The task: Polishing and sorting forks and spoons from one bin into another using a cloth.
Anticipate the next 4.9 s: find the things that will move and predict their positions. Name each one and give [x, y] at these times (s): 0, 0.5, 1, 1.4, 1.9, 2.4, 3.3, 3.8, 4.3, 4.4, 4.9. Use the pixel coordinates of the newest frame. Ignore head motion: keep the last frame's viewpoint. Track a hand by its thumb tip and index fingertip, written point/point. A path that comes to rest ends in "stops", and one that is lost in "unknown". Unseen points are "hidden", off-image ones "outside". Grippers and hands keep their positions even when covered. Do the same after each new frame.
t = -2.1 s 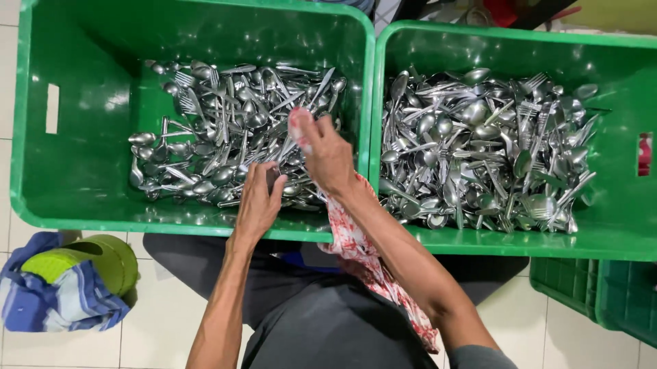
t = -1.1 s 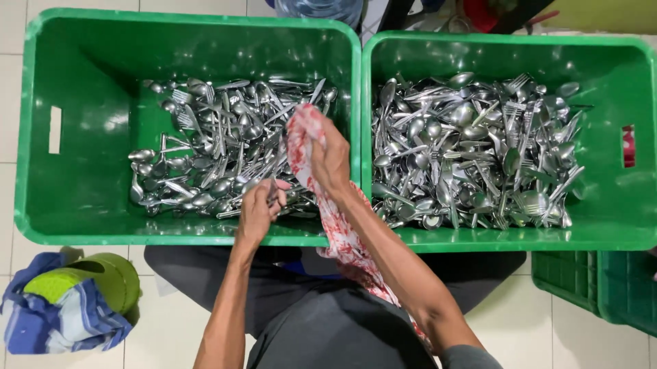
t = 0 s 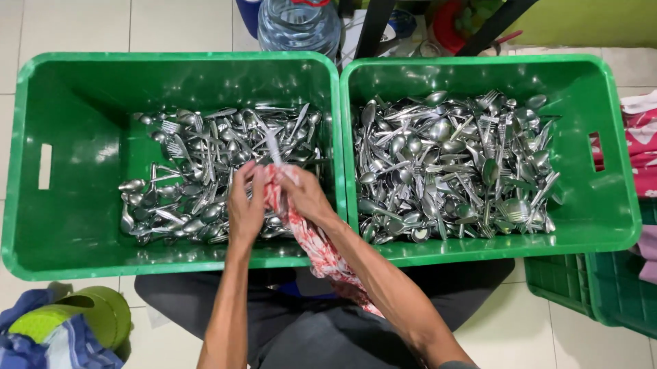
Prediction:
red and white patterned cloth: [320, 249] [318, 253] [321, 256] [324, 263] [322, 258] [328, 258] [312, 241] [314, 246] [322, 251] [320, 249] [316, 252]
first bunch of steel spoons: [274, 156] [246, 163] [225, 163] [244, 167] [260, 193] [260, 176] [256, 169] [264, 164] [288, 147] [284, 147] [227, 165]
left hand: [260, 172]/[254, 164] [235, 148]/[242, 143] [227, 155]/[245, 146] [236, 156]/[247, 145] [246, 185]/[271, 212] [253, 216]/[242, 183] [253, 152]/[259, 153] [252, 144]/[259, 156] [283, 216]/[289, 244] [276, 199]/[276, 197] [226, 166]/[246, 164]
right hand: [271, 179]/[268, 174] [261, 201]/[268, 207] [285, 177]/[279, 177] [259, 205]/[258, 205] [265, 175]/[279, 183] [280, 180]/[278, 169] [284, 164]/[270, 172] [276, 194]/[283, 201] [299, 170]/[299, 181] [288, 177]/[291, 182] [272, 213]/[280, 212]

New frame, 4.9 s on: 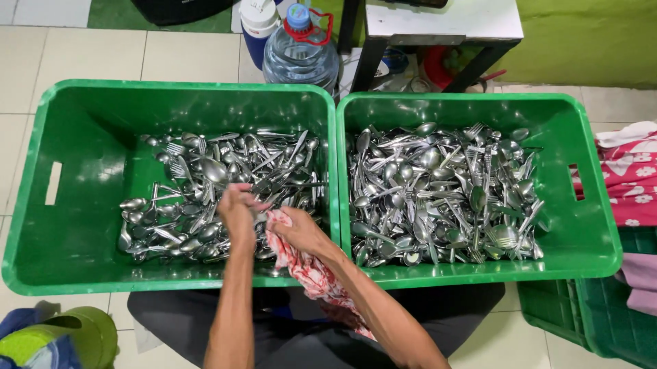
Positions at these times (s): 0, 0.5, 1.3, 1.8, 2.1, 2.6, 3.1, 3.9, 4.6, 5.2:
red and white patterned cloth: [312, 273] [324, 283] [320, 279] [314, 280] [315, 282] [312, 281] [312, 280] [322, 262] [319, 274] [313, 258]
first bunch of steel spoons: [230, 187] [271, 194] [279, 192] [240, 202] [228, 194] [333, 156] hidden hidden hidden hidden
second bunch of steel spoons: hidden hidden hidden hidden hidden hidden hidden [252, 173] [258, 208] [270, 196]
left hand: [229, 187]/[248, 186] [264, 214]/[278, 225] [275, 225]/[277, 212] [223, 182]/[242, 177] [220, 187]/[231, 180] [269, 132]/[249, 102] [238, 192]/[236, 186] [232, 188]/[239, 189] [239, 214]/[252, 217] [251, 214]/[258, 216]
right hand: [270, 233]/[279, 233] [273, 206]/[267, 198] [268, 197]/[277, 181] [267, 239]/[262, 246] [259, 221]/[257, 217] [278, 253]/[274, 255] [273, 246]/[272, 239] [302, 174]/[293, 154] [278, 182]/[270, 171] [292, 179]/[283, 174]

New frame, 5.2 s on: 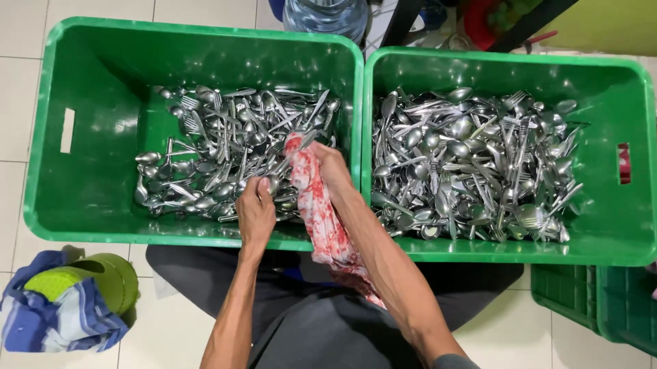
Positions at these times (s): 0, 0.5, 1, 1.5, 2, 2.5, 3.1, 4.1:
red and white patterned cloth: [326, 231] [333, 254] [332, 253] [331, 252] [331, 248] stops
second bunch of steel spoons: [284, 164] [262, 170] [261, 188] [258, 183] [277, 141] [296, 130] [246, 136] [282, 167]
left hand: [263, 182]/[271, 185] [258, 172]/[259, 177] [255, 190]/[255, 195] [257, 176]/[252, 176] [268, 181]/[273, 175] [287, 182]/[288, 183] [248, 151]/[263, 144] [275, 189]/[280, 180]
right hand: [308, 147]/[298, 141] [274, 172]/[261, 162] [280, 169]/[259, 159] [267, 196]/[268, 182] [282, 170]/[288, 169] [293, 161]/[297, 160] [293, 176]/[284, 180] [306, 140]/[302, 133]

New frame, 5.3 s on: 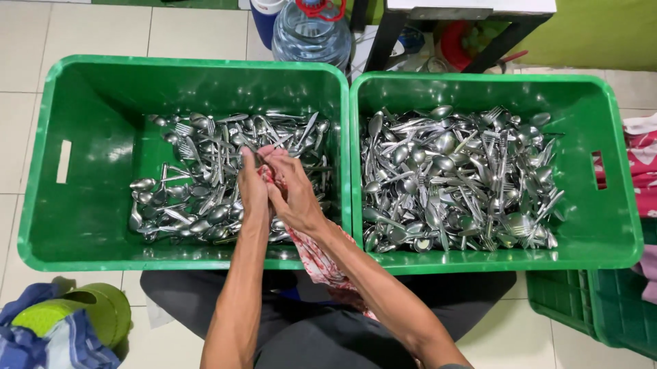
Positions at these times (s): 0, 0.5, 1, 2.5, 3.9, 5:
red and white patterned cloth: [320, 261] [323, 266] [313, 268] [323, 271] [329, 251] [330, 225]
second bunch of steel spoons: [261, 164] [263, 168] [255, 170] [362, 124] hidden hidden
left hand: [242, 149]/[273, 146] [246, 150]/[273, 144] [233, 145]/[252, 156] [351, 172]/[345, 136] [263, 218]/[276, 196] [213, 195]/[201, 189]
right hand: [270, 184]/[266, 157] [276, 184]/[265, 173] [281, 213]/[275, 209] [281, 216]/[278, 206] [356, 235]/[341, 221] [341, 165]/[347, 151]

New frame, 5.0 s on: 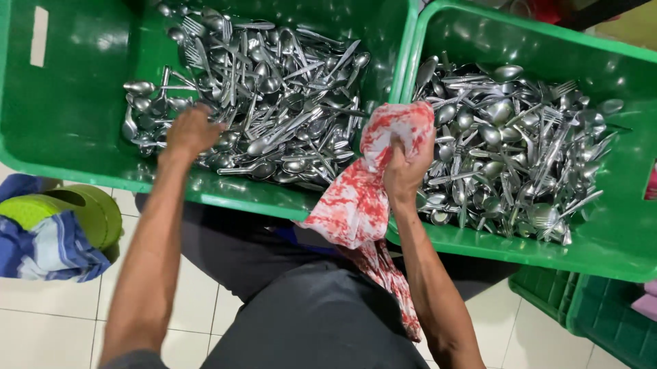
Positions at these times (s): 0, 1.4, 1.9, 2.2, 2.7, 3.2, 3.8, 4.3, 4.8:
red and white patterned cloth: [361, 205] [362, 214] [356, 223] [342, 222] [338, 220] [341, 210] [341, 227] [339, 219] [343, 234]
third bunch of steel spoons: hidden hidden [239, 109] [294, 130] [295, 134] [303, 128] [285, 143] [299, 144] [297, 153]
left hand: [224, 131]/[211, 121] [253, 121]/[244, 119] [257, 135]/[253, 134] [282, 143]/[295, 153] [289, 150]/[299, 163] [281, 150]/[298, 157] [287, 152]/[294, 156] [301, 165]/[299, 149] [277, 95]/[308, 93]
right hand: [390, 137]/[402, 121] [385, 151]/[392, 140] [380, 132]/[383, 114] [322, 113]/[324, 94] [314, 110]/[318, 104] [345, 96]/[349, 77] [294, 126]/[284, 114] [297, 123]/[305, 109] [288, 140]/[298, 161]

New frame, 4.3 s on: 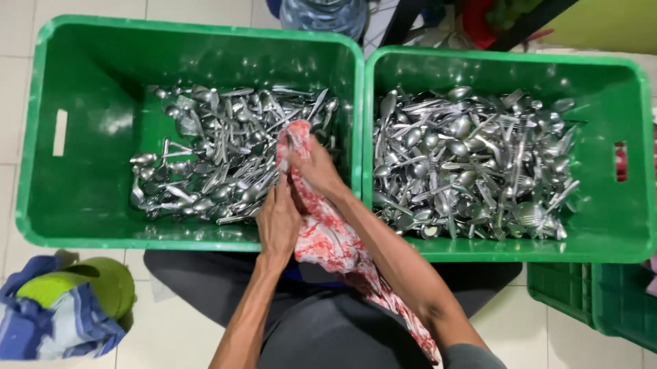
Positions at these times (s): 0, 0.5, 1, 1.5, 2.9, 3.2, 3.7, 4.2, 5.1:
red and white patterned cloth: [331, 236] [334, 246] [330, 248] [335, 254] [335, 250] [331, 238] [332, 256] [328, 242] [327, 244]
third bunch of steel spoons: [285, 174] [284, 181] [271, 152] [236, 145] [284, 118] [272, 126] [236, 125] [289, 167] [284, 172]
left hand: [289, 192]/[286, 178] [260, 136]/[287, 131] [253, 130]/[273, 121] [209, 119]/[224, 128] [304, 152]/[308, 150] [279, 162]/[278, 152] [237, 138]/[251, 136] [281, 183]/[285, 198] [277, 191]/[285, 196]
right hand: [281, 156]/[286, 144] [274, 171]/[285, 187] [273, 169]/[268, 156] [276, 180]/[272, 166] [299, 152]/[307, 127] [303, 153]/[302, 128] [274, 183]/[270, 161] [307, 149]/[302, 138] [293, 149]/[300, 148]

